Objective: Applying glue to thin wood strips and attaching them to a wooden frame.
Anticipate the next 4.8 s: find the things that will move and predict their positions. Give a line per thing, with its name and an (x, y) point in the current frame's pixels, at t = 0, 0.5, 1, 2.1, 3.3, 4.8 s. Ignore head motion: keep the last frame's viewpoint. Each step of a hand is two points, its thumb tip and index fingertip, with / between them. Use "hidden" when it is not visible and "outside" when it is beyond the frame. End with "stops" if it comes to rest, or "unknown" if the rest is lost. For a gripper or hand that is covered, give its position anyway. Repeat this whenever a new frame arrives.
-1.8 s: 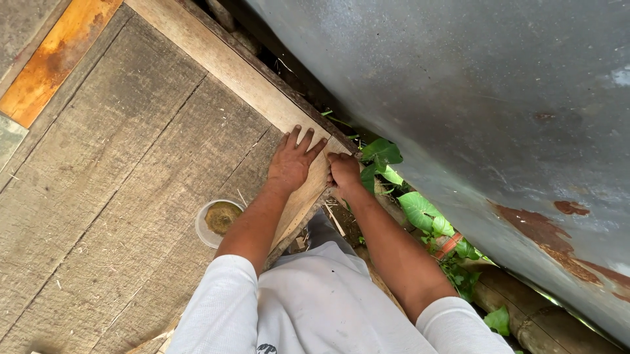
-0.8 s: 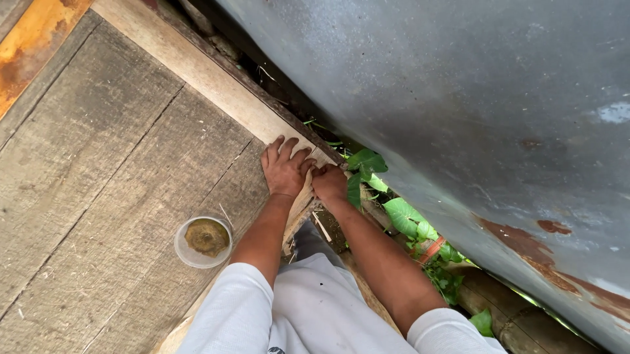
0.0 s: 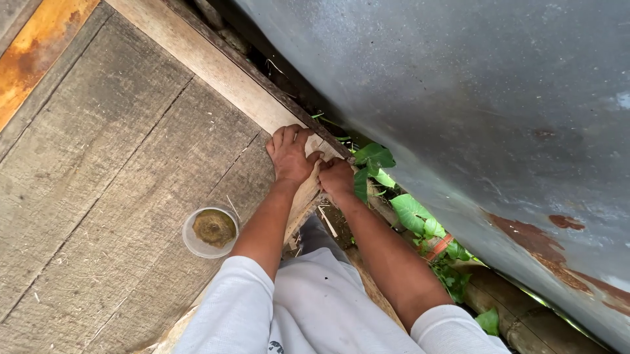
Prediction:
long perforated tan tape strip: (303, 214) (309, 210) (308, 221) (275, 262) (242, 290) (165, 334)
left hand: (316, 153)/(309, 133) (319, 155)/(312, 134) (320, 148)/(310, 131) (272, 215)/(270, 207) (204, 243)/(196, 242) (205, 223)/(183, 227)
right hand: (319, 161)/(320, 172) (325, 160)/(327, 168) (323, 170)/(326, 179) (280, 214)/(279, 211) (225, 236)/(234, 234) (204, 225)/(216, 221)

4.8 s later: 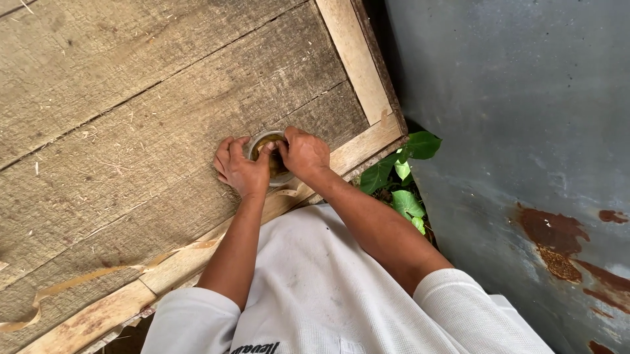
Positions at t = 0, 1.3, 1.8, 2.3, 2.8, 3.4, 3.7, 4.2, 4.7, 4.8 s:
long perforated tan tape strip: (205, 243) (299, 198) (230, 232) (254, 222) (260, 221) (251, 221) (252, 219) (275, 204) stops
left hand: (272, 145)/(247, 142) (302, 139)/(298, 123) (375, 136)/(384, 111) (383, 149)/(388, 122) (387, 151)/(389, 117) (387, 143)/(386, 118) (384, 125)/(381, 100) (394, 117)/(384, 82) stops
right hand: (280, 145)/(290, 145) (380, 134)/(383, 140) (403, 123)/(403, 130) (402, 121)/(402, 126) (403, 122)/(402, 126) (397, 122)/(399, 127) stops

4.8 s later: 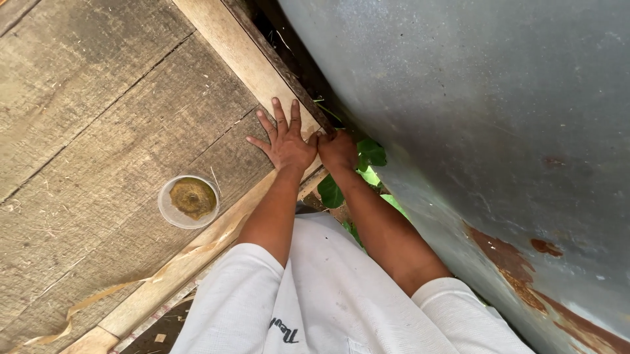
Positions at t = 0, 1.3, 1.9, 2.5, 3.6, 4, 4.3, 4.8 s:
long perforated tan tape strip: (187, 253) (182, 253) (181, 255) (159, 270) (54, 342) (65, 326) (59, 326) (65, 316)
left hand: (315, 133)/(292, 101) (305, 131)/(280, 101) (304, 132)/(281, 102) (281, 138)/(278, 107) (186, 252)/(188, 247) (168, 232)/(166, 225) (167, 232)/(142, 224) (184, 213)/(142, 204)
right hand: (324, 136)/(328, 141) (316, 136)/(333, 139) (309, 133)/(337, 138) (314, 135)/(331, 139) (213, 258)/(219, 261) (211, 226)/(221, 232) (206, 215)/(218, 222) (200, 217)/(209, 224)

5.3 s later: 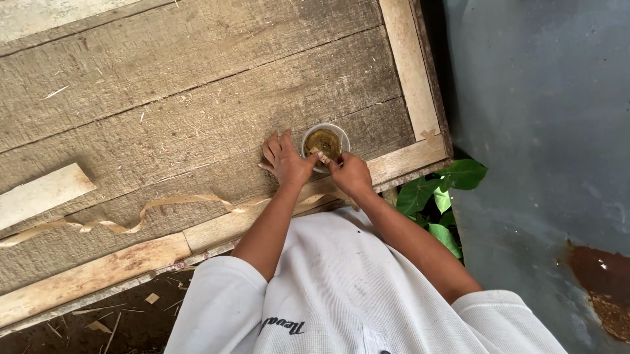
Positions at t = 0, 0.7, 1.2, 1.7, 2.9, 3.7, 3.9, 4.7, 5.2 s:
long perforated tan tape strip: (197, 198) (194, 196) (199, 196) (196, 195) (229, 97) (335, 4) stops
left hand: (318, 154)/(289, 131) (318, 154)/(291, 134) (325, 155)/(288, 132) (320, 152)/(289, 130) outside outside outside outside outside
right hand: (328, 161)/(335, 164) (327, 167)/(324, 159) (333, 169)/(328, 167) (353, 178)/(351, 178) outside outside stops

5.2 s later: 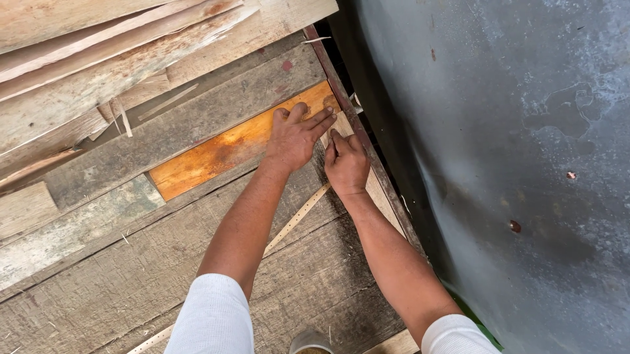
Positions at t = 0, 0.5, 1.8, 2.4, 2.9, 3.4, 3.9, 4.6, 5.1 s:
long perforated tan tape strip: (293, 222) (293, 223) (297, 220) (307, 208) (308, 208) (306, 206) (315, 195) (204, 306) outside
left hand: (311, 133)/(333, 116) (312, 139)/(334, 116) (327, 120)/(316, 98) (334, 127)/(312, 103) (333, 125)/(311, 102) (338, 126)/(317, 102) (334, 112)/(314, 102) (306, 184)/(303, 173) (283, 303)/(289, 301)
right hand: (334, 141)/(332, 131) (332, 142)/(330, 133) (330, 146)/(329, 134) (330, 145)/(328, 134) (347, 143)/(344, 138) (348, 143)/(347, 136) (347, 144)/(346, 137) (331, 175)/(325, 164) (303, 334)/(292, 320)

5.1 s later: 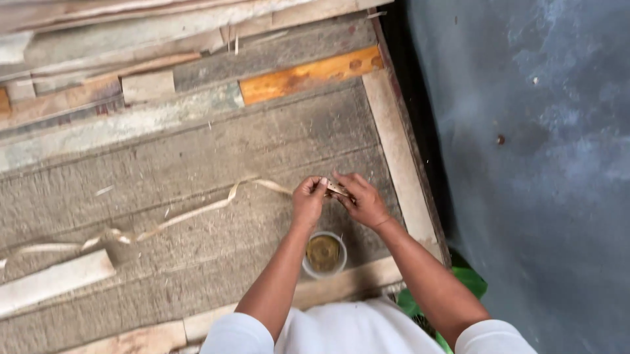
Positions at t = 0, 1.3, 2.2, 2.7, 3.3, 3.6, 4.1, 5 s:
long perforated tan tape strip: (202, 209) (206, 232) (211, 229) (211, 229) (215, 231) (223, 225) (251, 184) (273, 142)
left hand: (323, 180)/(327, 181) (320, 269)/(294, 252) (322, 264)/(290, 246) (323, 264)/(293, 245) (324, 242)/(301, 229) (321, 214)/(308, 202) (337, 144)/(318, 134) (380, 84)/(381, 66)
right hand: (336, 195)/(333, 174) (336, 266)/(341, 266) (336, 269)/(342, 270) (347, 267)/(351, 268) (369, 227)/(369, 234) (385, 189)/(384, 195) (395, 110)/(397, 118) (392, 72)/(390, 78)

